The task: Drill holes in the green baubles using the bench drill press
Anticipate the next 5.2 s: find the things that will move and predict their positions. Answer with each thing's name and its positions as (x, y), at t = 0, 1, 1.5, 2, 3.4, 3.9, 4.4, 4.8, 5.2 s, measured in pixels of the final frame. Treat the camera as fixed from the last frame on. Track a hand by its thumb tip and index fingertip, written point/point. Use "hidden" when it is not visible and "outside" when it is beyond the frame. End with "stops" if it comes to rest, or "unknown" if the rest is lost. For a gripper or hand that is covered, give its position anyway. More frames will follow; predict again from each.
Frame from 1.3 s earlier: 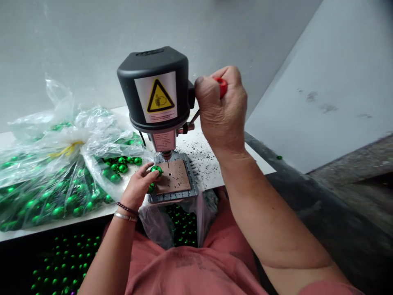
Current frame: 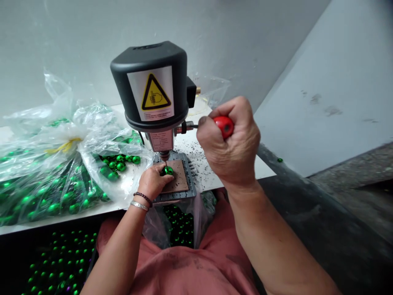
drill press feed lever with red knob: (223, 127) (212, 164) (222, 93) (222, 96) (222, 82) (223, 86) (219, 148) (216, 156) (222, 133)
shiny green bauble: (168, 171) (168, 172) (169, 187) hidden hidden hidden hidden hidden hidden
shiny green bauble: hidden hidden hidden (154, 186) (163, 171) (169, 171) stops
left hand: (172, 176)/(170, 172) (171, 177)/(168, 174) (171, 195)/(172, 185) (151, 169)/(156, 178) (168, 175)/(165, 166) (173, 176)/(171, 165) (172, 176)/(172, 166) (172, 176)/(171, 166) (171, 176)/(169, 165)
right hand: (204, 118)/(212, 126) (199, 159)/(202, 155) (202, 84)/(211, 99) (202, 86)/(211, 101) (202, 69)/(214, 90) (201, 76)/(213, 95) (203, 139)/(208, 144) (201, 150)/(205, 150) (204, 126)/(209, 132)

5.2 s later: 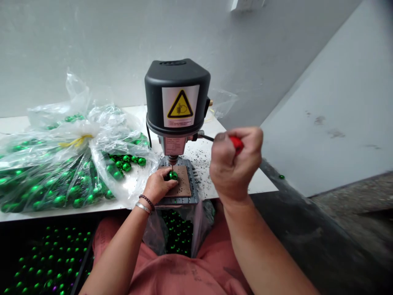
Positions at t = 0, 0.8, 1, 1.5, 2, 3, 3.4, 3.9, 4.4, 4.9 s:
drill press feed lever with red knob: (235, 144) (238, 111) (238, 112) (239, 114) (227, 85) (237, 97) (231, 156) (227, 163) (221, 170) (237, 129)
shiny green bauble: hidden hidden (136, 166) (162, 175) (166, 175) (173, 174) (173, 175) (173, 176) (173, 176) (170, 183)
left hand: (176, 180)/(175, 169) (134, 168)/(132, 162) (142, 167)/(140, 161) (167, 180)/(165, 170) (168, 176)/(167, 171) (176, 179)/(175, 172) (176, 179)/(176, 174) (177, 180)/(176, 174) (176, 180)/(175, 177) (174, 189)/(173, 188)
right hand: (219, 136)/(222, 142) (221, 98)/(222, 113) (221, 99)/(222, 113) (223, 100)/(225, 115) (208, 76)/(220, 93) (217, 86)/(227, 103) (215, 147)/(222, 151) (213, 155)/(217, 155) (207, 165)/(212, 162) (221, 118)/(223, 127)

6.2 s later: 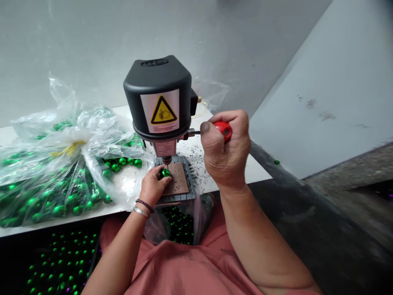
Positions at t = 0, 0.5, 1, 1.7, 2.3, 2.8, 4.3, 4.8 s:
drill press feed lever with red knob: (223, 131) (222, 132) (223, 136) (217, 160) (215, 166) (222, 120) (223, 126) (222, 128)
shiny green bauble: (138, 163) (138, 163) (138, 163) (138, 163) (138, 163) (138, 163) (142, 170) (135, 171)
left hand: (168, 177)/(165, 168) (170, 178)/(166, 169) (173, 178)/(170, 172) (173, 178)/(171, 173) (173, 179)/(170, 172) (172, 179)/(171, 176) (143, 175)/(141, 165) (135, 170)/(134, 167)
right hand: (206, 124)/(210, 127) (204, 126)/(211, 129) (203, 129)/(210, 132) (203, 153)/(208, 154) (201, 162)/(206, 159) (205, 117)/(210, 124) (205, 118)/(211, 125) (205, 121)/(211, 126)

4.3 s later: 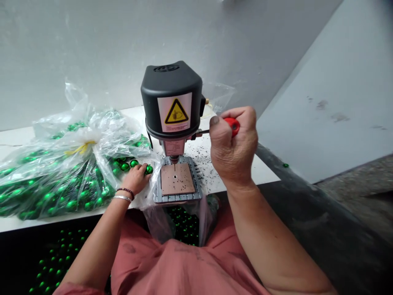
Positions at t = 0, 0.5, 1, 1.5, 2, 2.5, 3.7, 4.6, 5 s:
drill press feed lever with red knob: (232, 126) (231, 128) (232, 129) (232, 128) (233, 130) (229, 153) (219, 170) (231, 130) (231, 132)
shiny green bauble: (149, 170) (143, 170) (162, 175) (172, 175) (177, 173) (176, 174) (175, 174) hidden hidden
shiny green bauble: hidden (139, 180) hidden hidden hidden hidden hidden (162, 187) (165, 177)
left hand: (150, 174)/(147, 165) (143, 169)/(142, 166) (166, 179)/(162, 172) (174, 179)/(171, 171) (179, 178)/(177, 173) (178, 179)/(176, 176) (179, 179)/(176, 177) (164, 171)/(168, 180) (172, 179)/(169, 173)
right hand: (214, 119)/(220, 125) (214, 121)/(220, 126) (216, 120)/(222, 127) (215, 120)/(221, 126) (215, 122)/(221, 127) (215, 144)/(220, 148) (208, 164)/(212, 161) (216, 122)/(220, 129) (216, 123)/(221, 130)

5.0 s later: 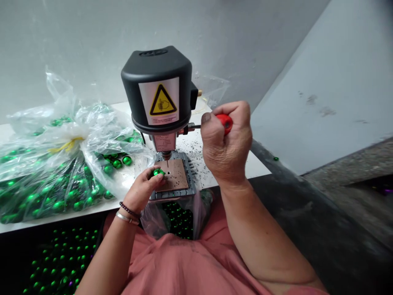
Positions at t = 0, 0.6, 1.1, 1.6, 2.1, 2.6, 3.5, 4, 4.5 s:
drill press feed lever with red knob: (223, 124) (224, 120) (224, 131) (218, 154) (211, 166) (223, 117) (224, 125) (223, 127) (224, 129)
shiny green bauble: (158, 173) (166, 171) (169, 170) (169, 170) (169, 171) (168, 192) hidden hidden hidden
shiny green bauble: (127, 161) (127, 161) (127, 161) (127, 161) (127, 161) (127, 161) (133, 162) (154, 171) (166, 170)
shiny green bauble: (117, 164) (117, 164) (117, 164) (117, 164) (117, 164) (117, 164) (135, 176) (147, 184) hidden
left hand: (164, 175)/(162, 169) (170, 175)/(169, 167) (174, 174)/(173, 166) (174, 174)/(171, 168) (173, 174)/(170, 169) (174, 199)/(175, 193) (137, 163)/(135, 158) (154, 172)/(155, 171) (168, 173)/(168, 166)
right hand: (208, 115)/(213, 123) (208, 109)/(213, 118) (206, 124)/(213, 129) (203, 147)/(209, 148) (199, 160)/(204, 157) (207, 106)/(210, 116) (206, 119)/(211, 123) stops

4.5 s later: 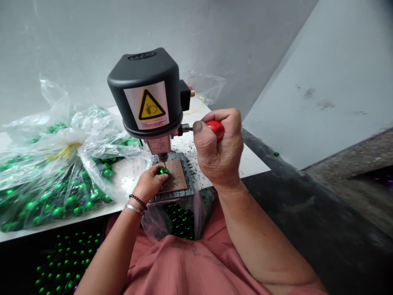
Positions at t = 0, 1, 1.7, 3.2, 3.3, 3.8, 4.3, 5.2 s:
drill press feed lever with red knob: (215, 130) (214, 145) (211, 160) (214, 117) (215, 118) (214, 123) (215, 123) (216, 132)
shiny green bauble: hidden hidden hidden (154, 184) (156, 183) (153, 176) (161, 174) (167, 172)
left hand: (166, 175)/(166, 168) (170, 175)/(169, 171) (171, 176)/(169, 172) (151, 176)/(156, 175) (155, 182)/(157, 174) (156, 174)/(155, 171) (166, 176)/(163, 169) (172, 176)/(171, 165)
right hand: (196, 124)/(204, 126) (198, 138)/(203, 141) (196, 155)/(201, 150) (197, 109)/(203, 116) (197, 110)/(203, 117) (198, 113)/(203, 119) (197, 115)/(205, 121) (198, 125)/(206, 131)

